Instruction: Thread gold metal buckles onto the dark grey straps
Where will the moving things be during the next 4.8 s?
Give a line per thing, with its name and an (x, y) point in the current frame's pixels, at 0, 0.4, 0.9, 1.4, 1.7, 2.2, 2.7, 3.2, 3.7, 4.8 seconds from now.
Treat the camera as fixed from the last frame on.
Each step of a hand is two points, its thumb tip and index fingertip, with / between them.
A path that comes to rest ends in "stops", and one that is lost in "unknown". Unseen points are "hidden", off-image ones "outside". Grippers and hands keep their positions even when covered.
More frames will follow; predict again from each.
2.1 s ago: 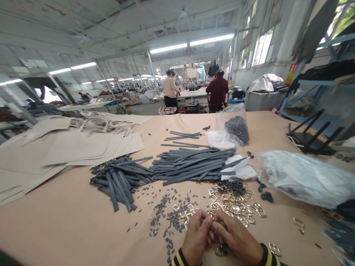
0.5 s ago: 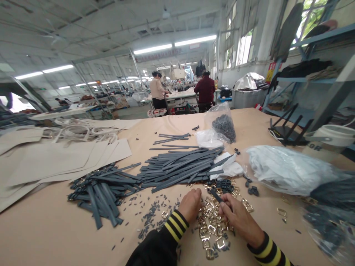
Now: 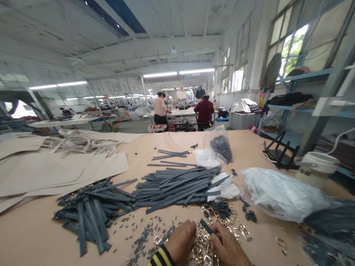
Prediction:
dark grey strap: (207, 228) (212, 234) (211, 236) (210, 240) (211, 242) (210, 242) (205, 237) (200, 244) (200, 248) (197, 251)
gold metal buckle: hidden hidden hidden hidden (195, 251) (196, 253) (200, 245) (195, 249) (192, 239) (204, 251)
left hand: (191, 243)/(195, 239) (198, 243)/(201, 244) (202, 247)/(202, 252) (206, 250)/(203, 253) (201, 246)/(199, 246) (198, 254)/(204, 254) (200, 256)/(208, 250) (195, 251)/(202, 253) (191, 236)/(194, 237) (203, 251)/(201, 256)
right hand: (213, 233)/(212, 238) (207, 241)/(206, 240) (203, 243)/(204, 245) (203, 248)/(205, 254) (203, 250)/(203, 252) (203, 253)/(205, 257) (205, 242)/(209, 256) (204, 246)/(202, 252) (203, 252)/(201, 258) (203, 255)/(204, 253)

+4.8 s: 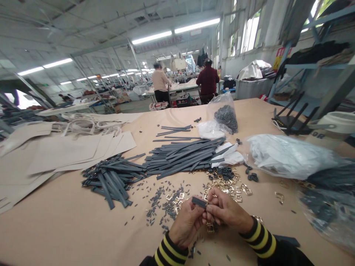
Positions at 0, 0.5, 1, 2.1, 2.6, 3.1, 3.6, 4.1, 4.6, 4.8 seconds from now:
dark grey strap: (201, 203) (266, 231) (202, 207) (270, 235) (261, 224) (209, 211) (220, 201) (219, 202) (231, 198) (230, 198)
gold metal buckle: (207, 203) (204, 205) (201, 205) (205, 207) (203, 222) (202, 207) (197, 204) (196, 203) stops
small dark grey keeper loop: hidden hidden hidden hidden hidden hidden hidden (205, 188) (202, 203) (202, 204)
left hand: (206, 203)/(204, 207) (204, 204)/(210, 208) (202, 202)/(207, 208) (205, 209)/(211, 207) (205, 223)/(206, 222) (202, 205)/(201, 210) (201, 202)/(201, 209) (199, 199)/(200, 206) stops
right hand: (206, 206)/(208, 205) (206, 207)/(206, 206) (207, 210)/(208, 212) (205, 208)/(209, 203) (205, 227)/(208, 220) (206, 217)/(208, 221) (208, 188)/(209, 190) (206, 188)/(206, 190) (203, 201)/(207, 203) (201, 201)/(206, 204)

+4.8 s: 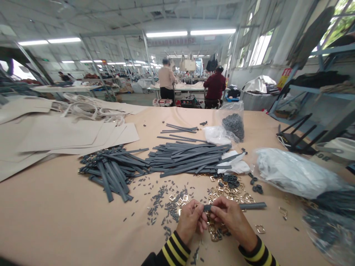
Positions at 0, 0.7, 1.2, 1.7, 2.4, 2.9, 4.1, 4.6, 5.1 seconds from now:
dark grey strap: (240, 206) (239, 204) (236, 204) (225, 213) (214, 216) (214, 217) hidden hidden hidden
gold metal buckle: (200, 208) (202, 209) (202, 212) (203, 211) (206, 214) (206, 215) (118, 155) stops
small dark grey keeper loop: (209, 208) (209, 210) (207, 213) (210, 214) (213, 216) (213, 217) hidden hidden hidden
dark grey strap: hidden hidden hidden hidden hidden hidden hidden (213, 165) (204, 200)
left hand: (205, 204)/(204, 212) (207, 206)/(206, 213) (206, 205)/(208, 217) (210, 209)/(208, 214) (210, 212)/(207, 217) (210, 213)/(210, 221) (146, 172)/(146, 170) (196, 193)/(199, 196) (181, 186)/(183, 187)
right hand: (210, 206)/(213, 209) (210, 208)/(212, 211) (207, 212)/(206, 212) (223, 205)/(219, 200) (218, 220)/(218, 231) (215, 217)/(224, 228) (226, 181)/(224, 185) (208, 171)/(206, 172) (235, 210)/(238, 222)

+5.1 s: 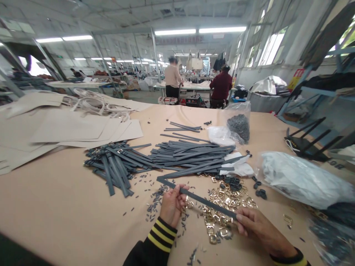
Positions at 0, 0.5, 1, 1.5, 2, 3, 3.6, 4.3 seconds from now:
dark grey strap: (204, 201) (215, 201) (221, 200) (215, 217) (215, 216) stops
left hand: (182, 185)/(183, 186) (174, 185)/(180, 186) (177, 184)/(182, 187) (211, 205)/(213, 219) (209, 203)/(212, 218) (211, 209)/(207, 206) (215, 219)/(219, 217) (213, 214)/(215, 220)
right hand: (235, 214)/(239, 226) (251, 208)/(257, 225) (259, 205)/(267, 224) (225, 216)/(222, 221) (218, 219)/(216, 227) (219, 219)/(220, 223) (216, 218)/(215, 220) (216, 216)/(215, 216)

